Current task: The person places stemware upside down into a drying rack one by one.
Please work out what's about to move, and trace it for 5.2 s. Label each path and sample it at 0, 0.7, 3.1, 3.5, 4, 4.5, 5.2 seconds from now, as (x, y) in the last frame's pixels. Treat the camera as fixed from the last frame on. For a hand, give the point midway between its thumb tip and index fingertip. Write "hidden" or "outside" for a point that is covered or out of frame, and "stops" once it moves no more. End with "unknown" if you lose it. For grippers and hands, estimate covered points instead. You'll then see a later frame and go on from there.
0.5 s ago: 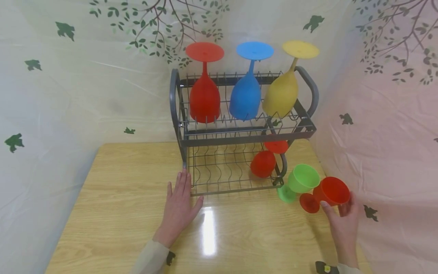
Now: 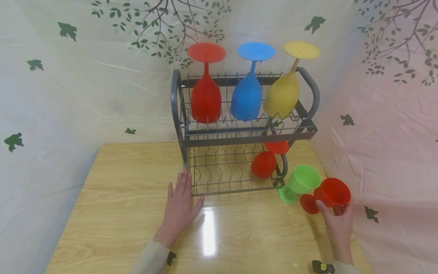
red plastic wine glass: (329, 194) (334, 195) (327, 185) (307, 184) (286, 183) (266, 182) (240, 187)
right hand: (329, 196) (334, 197) (325, 189) (306, 188) (286, 187) (267, 186) (244, 189)

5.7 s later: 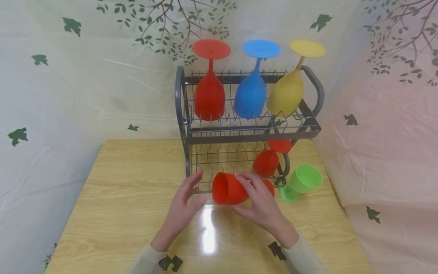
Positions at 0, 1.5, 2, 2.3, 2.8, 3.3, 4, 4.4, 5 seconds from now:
red plastic wine glass: (234, 189) (224, 189) (221, 185) (219, 183) (215, 181) (217, 180) (223, 181) (225, 182) (235, 176)
left hand: (204, 184) (212, 189) (204, 185) (200, 183) (194, 178) (196, 178) (202, 178) (204, 179) (201, 181)
right hand: (234, 191) (222, 193) (239, 184) (250, 180) (257, 178) (250, 177) (234, 180) (232, 181) (242, 177)

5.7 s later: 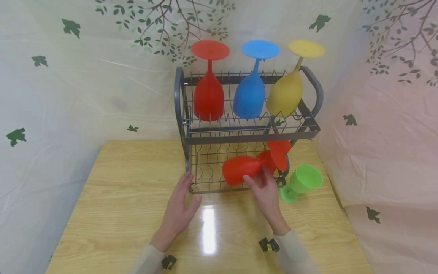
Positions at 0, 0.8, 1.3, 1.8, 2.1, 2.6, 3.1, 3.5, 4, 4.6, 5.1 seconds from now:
right hand: (250, 169) (248, 164) (246, 163) (243, 164) (242, 164) (245, 164) (258, 168) (275, 170) (299, 171) (314, 173) (316, 174)

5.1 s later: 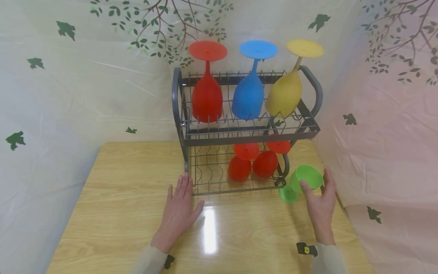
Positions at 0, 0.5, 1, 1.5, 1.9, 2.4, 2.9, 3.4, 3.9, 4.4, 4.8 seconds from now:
green plastic wine glass: (303, 181) (303, 181) (304, 181) (304, 182) (306, 181) (308, 179) (309, 178) (300, 180) (281, 180) (251, 183) (237, 186)
right hand: (316, 174) (312, 181) (306, 184) (305, 184) (307, 184) (309, 182) (308, 183) (300, 185) (283, 184) (257, 187) (244, 189)

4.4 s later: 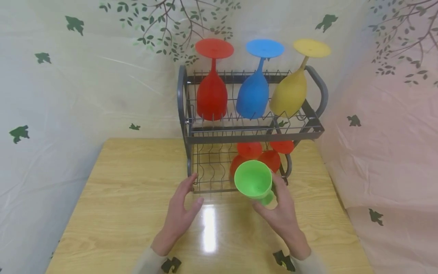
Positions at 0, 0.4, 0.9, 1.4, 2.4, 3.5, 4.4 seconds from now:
green plastic wine glass: (255, 181) (240, 183) (230, 187) (226, 190) (222, 192) (219, 188) (212, 186)
left hand: (200, 185) (201, 186) (203, 188) (205, 191) (210, 195) (201, 191) (191, 187)
right hand: (259, 185) (246, 187) (235, 190) (229, 192) (223, 193) (231, 190) (255, 179)

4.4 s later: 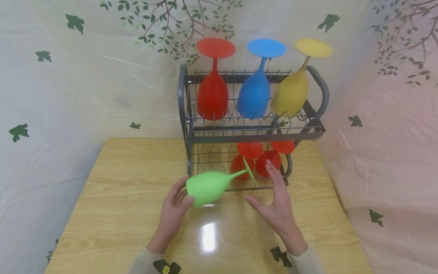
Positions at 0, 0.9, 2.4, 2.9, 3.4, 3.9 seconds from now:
green plastic wine glass: (213, 186) (214, 183) (220, 184) (222, 180) (222, 174) (218, 168)
right hand: (256, 179) (237, 184) (227, 183) (227, 181) (223, 174) (218, 170)

